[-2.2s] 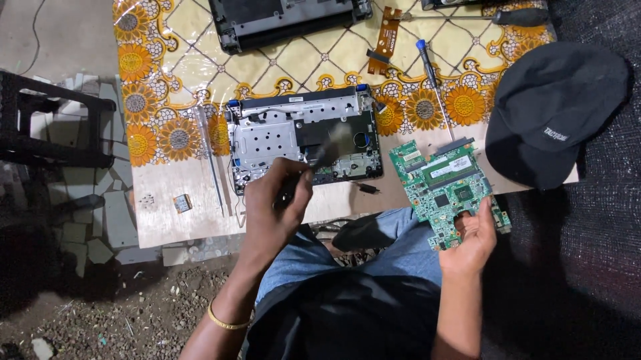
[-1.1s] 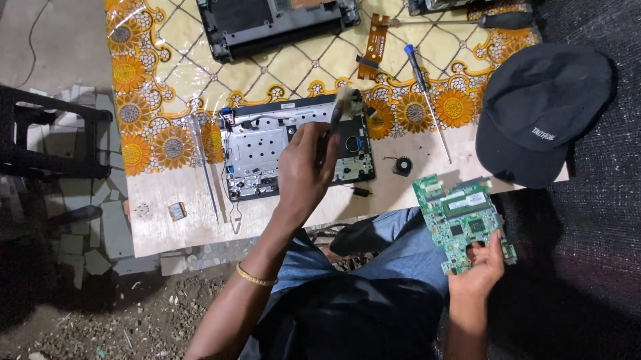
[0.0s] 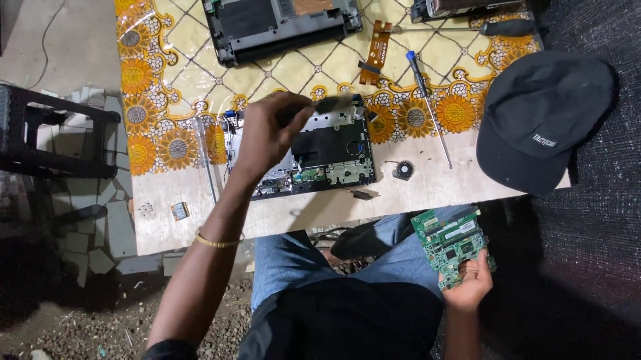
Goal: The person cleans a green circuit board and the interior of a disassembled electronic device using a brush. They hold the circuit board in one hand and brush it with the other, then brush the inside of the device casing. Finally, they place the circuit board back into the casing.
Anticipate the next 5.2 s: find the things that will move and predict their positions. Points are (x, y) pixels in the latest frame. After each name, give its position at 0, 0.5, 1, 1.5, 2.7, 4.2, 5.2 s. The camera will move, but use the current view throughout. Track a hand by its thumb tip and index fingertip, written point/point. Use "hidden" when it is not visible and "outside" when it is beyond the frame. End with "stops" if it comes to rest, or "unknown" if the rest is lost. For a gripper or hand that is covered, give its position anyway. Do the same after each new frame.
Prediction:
black-handled paintbrush: (306, 108) (280, 104) (227, 107) (185, 119) (223, 215) (265, 219) (328, 202)
left hand: (309, 114)/(313, 106) (283, 101)/(283, 103) (226, 101)/(229, 101) (182, 119)/(181, 117) (219, 233)/(215, 239) (255, 232)/(258, 241) (326, 216)/(324, 222)

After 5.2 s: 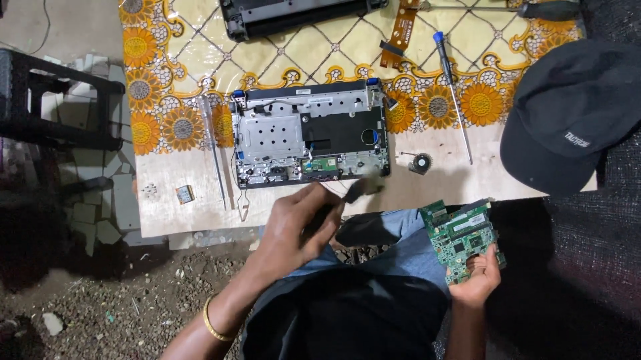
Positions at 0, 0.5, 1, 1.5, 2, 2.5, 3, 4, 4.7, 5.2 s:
black-handled paintbrush: (343, 197) (360, 184) (356, 152) (350, 128) (356, 140) (337, 170) (311, 180) (331, 148) (327, 143) (326, 150)
left hand: (339, 212)/(336, 217) (355, 198)/(346, 201) (350, 164)/(341, 165) (342, 141)/(336, 142) (349, 154)/(342, 158) (321, 185)/(320, 187) (306, 190)/(304, 196) (326, 162)/(326, 160) (320, 150)/(321, 147) (322, 154)/(320, 155)

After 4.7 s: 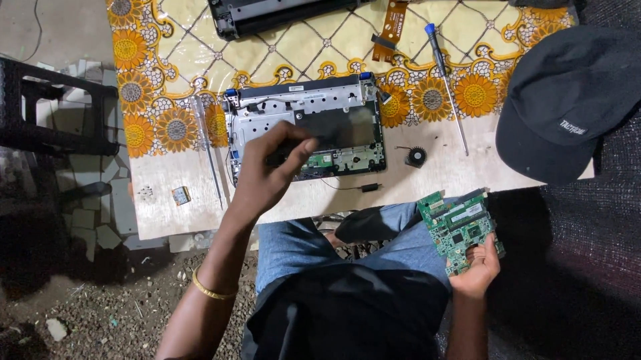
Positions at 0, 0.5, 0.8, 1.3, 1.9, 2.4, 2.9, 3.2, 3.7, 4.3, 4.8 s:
black-handled paintbrush: (320, 139) (320, 146) (296, 136) (338, 155) (338, 177) (317, 105) (223, 91) (146, 109) (173, 120) stops
green circuit board: (460, 229) (460, 228) (461, 230) (460, 228) (460, 230) (460, 229) (461, 229) (475, 233) (453, 214) (402, 174) (368, 130)
left hand: (313, 146)/(315, 143) (316, 150)/(315, 151) (281, 139)/(284, 140) (338, 172)/(341, 155) (334, 177)/(342, 173) (306, 113)/(307, 109) (207, 120)/(207, 108) (139, 144)/(128, 129) (169, 155)/(152, 142) (183, 221)/(180, 211) (223, 227)/(221, 216)
right hand: (491, 236)/(478, 217) (491, 236)/(478, 218) (492, 237)/(478, 219) (491, 236)/(477, 218) (491, 237)/(477, 217) (490, 238)/(477, 219) (492, 238)/(479, 219) (502, 242)/(489, 226) (499, 232)/(482, 209) (463, 148)/(447, 199) (386, 87)/(405, 110)

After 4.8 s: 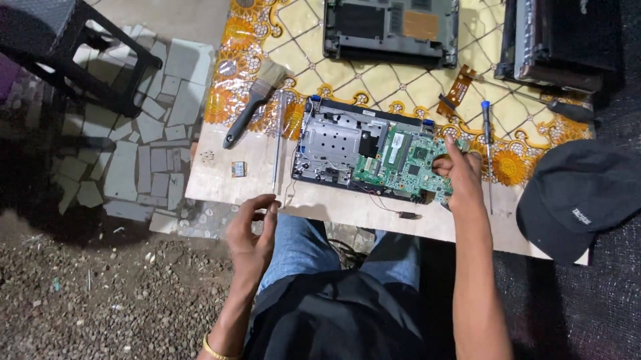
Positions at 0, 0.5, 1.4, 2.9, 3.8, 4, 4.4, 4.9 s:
green circuit board: (416, 164) (410, 161) (431, 156) (419, 180) (419, 179) (421, 178) (461, 181) (463, 172)
left hand: (274, 206)/(274, 196) (314, 205)/(316, 194) (323, 206)/(329, 199) (348, 211)/(355, 197) (366, 221)/(371, 194) (366, 217)/(369, 191) (357, 199)/(366, 183) (356, 171)/(360, 165)
right hand: (445, 133)/(452, 157) (439, 134)/(448, 160) (484, 143)/(478, 168) (461, 174)/(464, 179) (460, 165)/(458, 168) (461, 168)/(462, 168) (502, 177)/(500, 177) (502, 174)/(497, 173)

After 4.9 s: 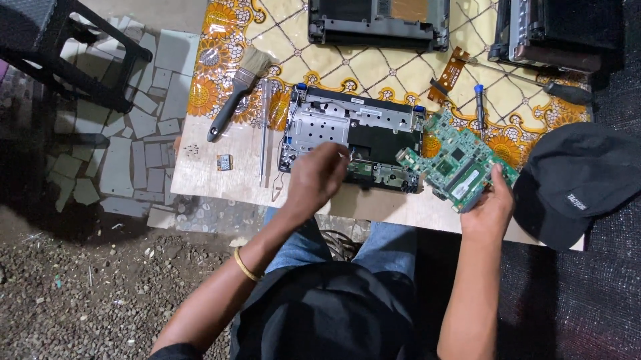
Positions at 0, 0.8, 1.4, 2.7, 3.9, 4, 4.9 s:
green circuit board: (457, 163) (394, 158) (382, 150) (391, 144) (396, 145) (400, 144) (422, 151)
left hand: (346, 164)/(349, 158) (313, 153)/(312, 150) (316, 154)/(313, 151) (321, 157)/(323, 153) (328, 168)/(327, 163) stops
right hand: (496, 165)/(491, 164) (424, 142)/(451, 152) (409, 132)/(436, 134) (421, 128)/(447, 130) (428, 128)/(451, 133) (434, 129)/(440, 126) (463, 140)/(476, 133)

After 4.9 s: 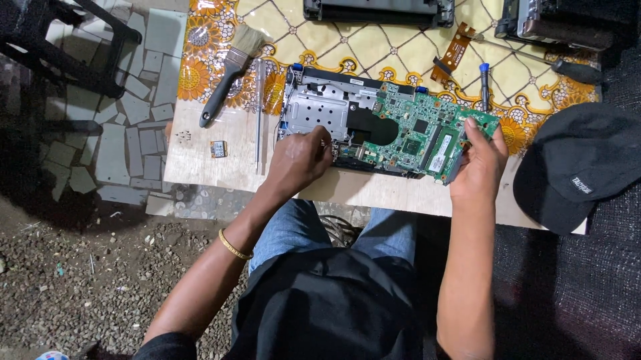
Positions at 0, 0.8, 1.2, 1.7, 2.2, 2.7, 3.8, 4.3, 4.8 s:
green circuit board: (425, 134) (414, 137) (412, 138) (425, 150) (427, 162) (428, 164) (426, 171) (406, 155) (389, 125)
left hand: (328, 153)/(327, 146) (329, 149)/(329, 145) (329, 152)/(329, 145) (326, 156)/(329, 158) (325, 179)/(332, 176) (282, 180)/(278, 168) (260, 148)/(271, 146) (269, 158)/(282, 146) (340, 173)/(331, 176)
right hand: (469, 122)/(482, 114) (456, 122)/(470, 114) (454, 126)/(472, 118) (470, 144)/(477, 138) (469, 160)/(477, 153) (468, 160)/(470, 156) (466, 161)/(470, 158) (449, 146)/(460, 138) (422, 109)/(451, 112)

